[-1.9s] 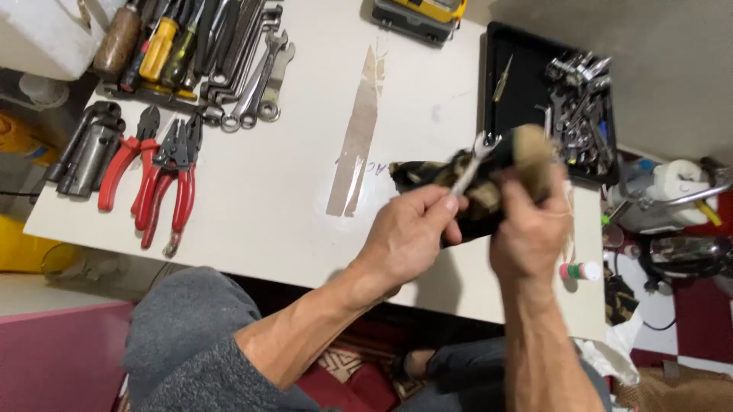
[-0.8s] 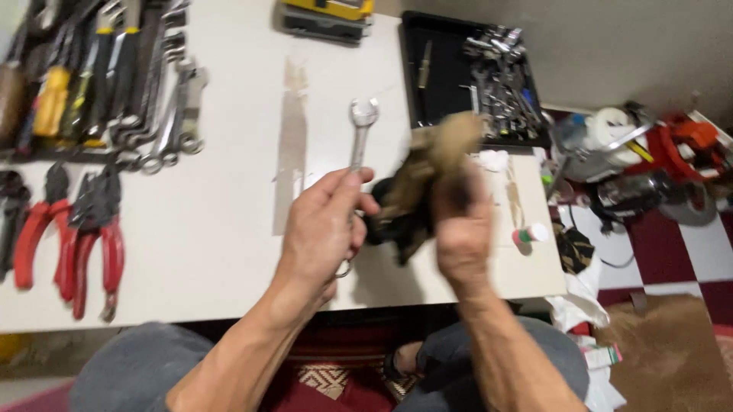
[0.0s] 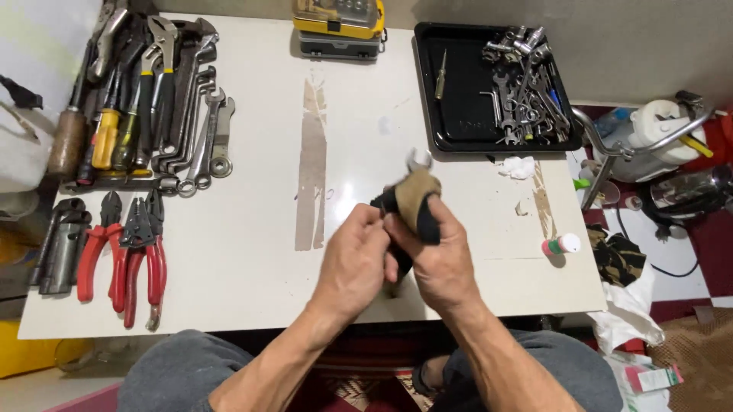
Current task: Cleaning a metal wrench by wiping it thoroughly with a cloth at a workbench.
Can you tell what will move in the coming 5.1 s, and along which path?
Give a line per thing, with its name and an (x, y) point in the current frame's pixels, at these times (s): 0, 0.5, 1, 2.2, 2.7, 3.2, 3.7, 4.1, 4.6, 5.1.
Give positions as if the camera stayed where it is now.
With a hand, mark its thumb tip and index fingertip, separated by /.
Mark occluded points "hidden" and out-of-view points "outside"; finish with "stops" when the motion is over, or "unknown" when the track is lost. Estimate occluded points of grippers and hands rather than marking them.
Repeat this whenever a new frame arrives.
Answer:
silver combination wrench: (386, 212) (414, 222) (399, 206) (406, 231) (390, 226) (401, 224) (405, 233) (404, 231) (373, 200) (323, 179)
black and tan camouflage cloth: (410, 212) (453, 195) (414, 224) (432, 206) (401, 208) (425, 197) (447, 212) (443, 190) (447, 206) (423, 228)
left hand: (387, 224)/(397, 229) (406, 225)/(419, 229) (385, 211)/(399, 246) (394, 235)/(393, 263) (381, 249)/(394, 246) (396, 244)/(392, 248) (396, 246)/(398, 260) (395, 238)/(409, 255) (352, 187)/(362, 197) (331, 171)/(358, 181)
right hand: (385, 217)/(394, 204) (449, 168)/(466, 146) (388, 219)/(402, 196) (476, 152)/(466, 160) (400, 200)/(405, 192) (435, 172)/(434, 159) (463, 166)/(468, 157) (443, 168)/(446, 162) (438, 177)/(444, 167) (424, 194)/(428, 172)

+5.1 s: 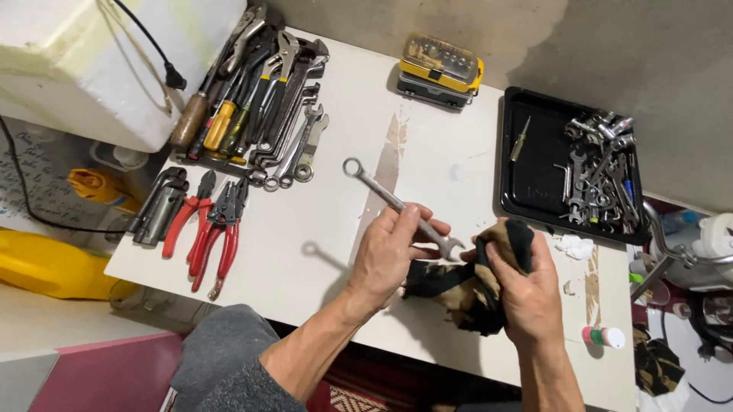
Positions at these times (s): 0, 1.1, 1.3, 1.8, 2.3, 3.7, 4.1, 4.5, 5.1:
silver combination wrench: (403, 209) (442, 250) (452, 247) (461, 263) (444, 268) (459, 265) (461, 263) (459, 278) (465, 273)
black and tan camouflage cloth: (479, 278) (469, 244) (521, 230) (492, 235) (473, 243) (501, 236) (505, 256) (501, 252) (514, 250)
left hand: (413, 205)/(432, 220) (431, 212)/(448, 270) (445, 239)/(457, 265) (461, 276)/(464, 252) (464, 246)/(467, 281) (457, 263)/(463, 270) (454, 267)/(458, 284) (459, 268)/(467, 290) (462, 270)/(479, 271)
right hand: (489, 248)/(496, 228) (466, 242)/(468, 226) (531, 209)/(545, 197) (491, 222)/(497, 214) (477, 241)/(489, 213) (506, 230)/(504, 228) (526, 219)/(519, 208) (496, 237)/(506, 224) (515, 225)/(512, 221)

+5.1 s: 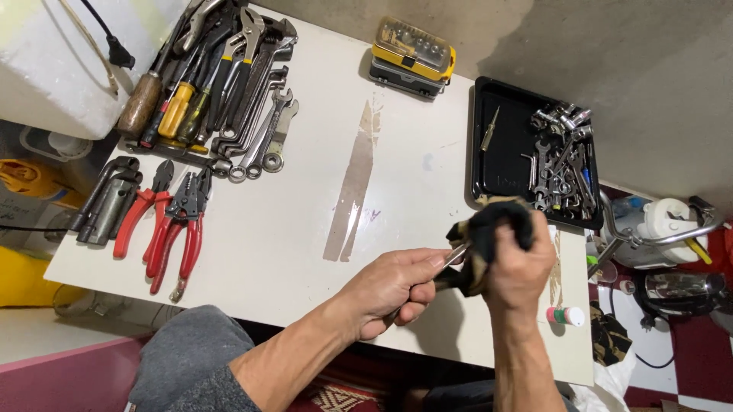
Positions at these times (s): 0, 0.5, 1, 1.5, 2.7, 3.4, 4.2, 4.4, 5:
silver combination wrench: (442, 262) (442, 255) (433, 257) (413, 267) (446, 248) (429, 272) (423, 259) (426, 260) (442, 266)
black and tan camouflage cloth: (488, 238) (479, 254) (481, 279) (472, 291) (487, 256) (482, 278) (476, 266) (471, 261) (482, 253)
left hand: (439, 260)/(455, 259) (440, 259)/(447, 252) (424, 260)/(431, 256) (408, 267)/(414, 267) (440, 250)/(445, 259) (417, 274)/(421, 281) (413, 257)/(418, 256) (417, 260)/(419, 259) (439, 267)/(445, 267)
right hand: (489, 213)/(486, 209) (469, 241)/(482, 202) (485, 250)/(479, 228) (458, 280)/(444, 248) (497, 222)/(504, 198) (471, 264)/(475, 224) (476, 247)/(484, 218) (470, 242)/(473, 217) (493, 239)/(496, 214)

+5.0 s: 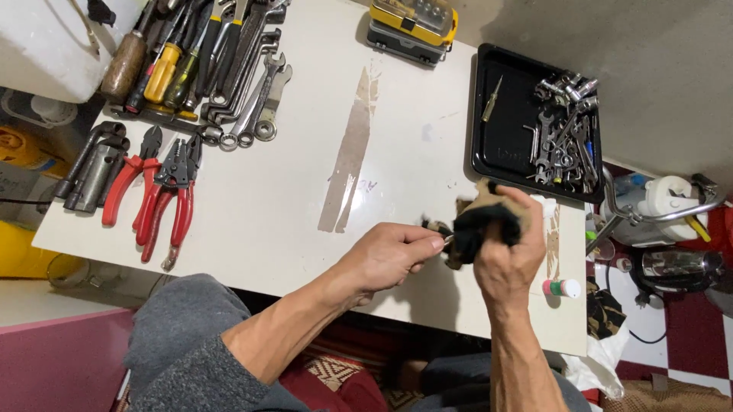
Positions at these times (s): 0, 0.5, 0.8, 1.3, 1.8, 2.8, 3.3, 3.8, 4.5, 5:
silver combination wrench: (440, 240) (419, 205) (414, 190) (399, 160) (405, 169) (407, 185) (425, 199) (434, 210) (424, 226) (441, 229)
black and tan camouflage cloth: (481, 227) (452, 235) (419, 233) (366, 252) (451, 188) (425, 201) (486, 189) (494, 174) (478, 227) (488, 215)
left hand: (437, 241)/(443, 241) (412, 206)/(421, 207) (411, 190)/(418, 190) (393, 166)/(401, 161) (398, 174)/(407, 171) (399, 190)/(416, 187) (417, 200)/(434, 208) (423, 215)/(442, 223) (414, 221)/(423, 242) (428, 233)/(441, 241)
right hand: (493, 213)/(497, 186) (460, 213)/(466, 201) (386, 280)/(384, 245) (359, 278)/(346, 253) (447, 199)/(462, 188) (429, 204)/(434, 186) (520, 171)/(522, 153) (530, 164)/(524, 150) (491, 221)/(503, 203) (501, 195)/(512, 186)

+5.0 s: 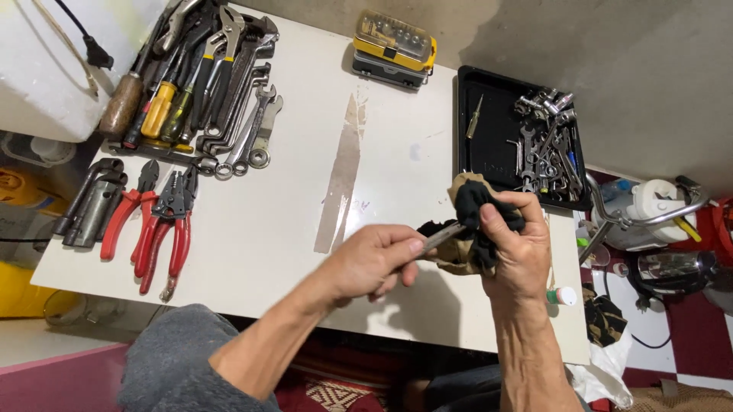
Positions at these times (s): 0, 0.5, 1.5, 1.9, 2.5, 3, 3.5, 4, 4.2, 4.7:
silver combination wrench: (428, 243) (384, 249) (428, 247) (435, 239) (429, 254) (396, 245) (426, 236) (409, 228) (392, 211) (408, 219)
black and tan camouflage cloth: (472, 227) (442, 270) (471, 222) (478, 226) (480, 247) (435, 265) (477, 241) (458, 256) (437, 274) (434, 254)
left hand: (416, 247)/(429, 254) (381, 241)/(389, 249) (431, 270)/(431, 251) (428, 241)/(439, 256) (426, 265)/(444, 260) (389, 252)/(393, 252) (439, 260)/(438, 246) (418, 228)/(429, 220) (401, 202)/(416, 214) (384, 197)/(441, 214)
right hand: (483, 207)/(493, 197) (436, 266)/(446, 253) (488, 197)/(498, 192) (511, 211)/(512, 188) (490, 228)/(508, 213) (437, 264)/(433, 244) (485, 215)/(499, 203) (471, 227)/(478, 216) (438, 254)/(438, 236) (435, 249)/(436, 230)

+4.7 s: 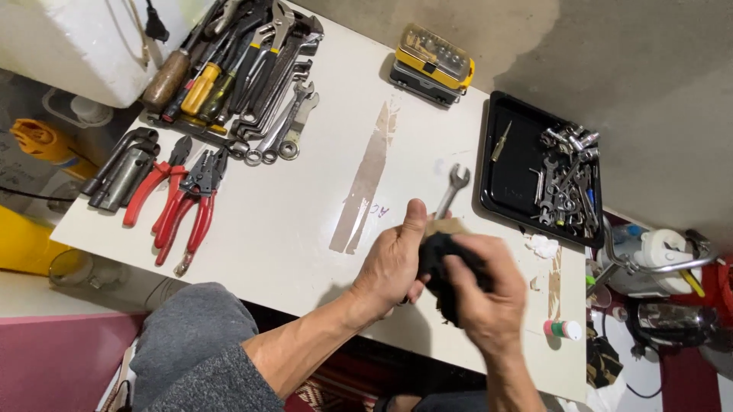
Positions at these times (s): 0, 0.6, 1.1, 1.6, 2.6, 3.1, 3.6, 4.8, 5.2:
silver combination wrench: (433, 227) (430, 246) (429, 251) (444, 253) (428, 277) (448, 266) (446, 275) (451, 269) (454, 267)
black and tan camouflage cloth: (451, 265) (464, 250) (474, 242) (486, 238) (469, 251) (497, 253) (495, 263) (495, 252) (498, 260)
left hand: (415, 201)/(463, 227) (444, 256)/(449, 237) (439, 264)/(446, 239) (450, 264)/(455, 247) (450, 240)/(459, 268) (458, 252)/(471, 275) (457, 259)/(469, 287) (463, 258)/(474, 276) (466, 275)/(472, 282)
right hand: (453, 260)/(456, 242) (473, 236)/(480, 223) (483, 220)/(489, 207) (510, 211)/(516, 203) (473, 237)/(493, 209) (531, 222)/(513, 202) (529, 216)/(501, 208) (510, 229)/(506, 228) (531, 221)/(500, 228)

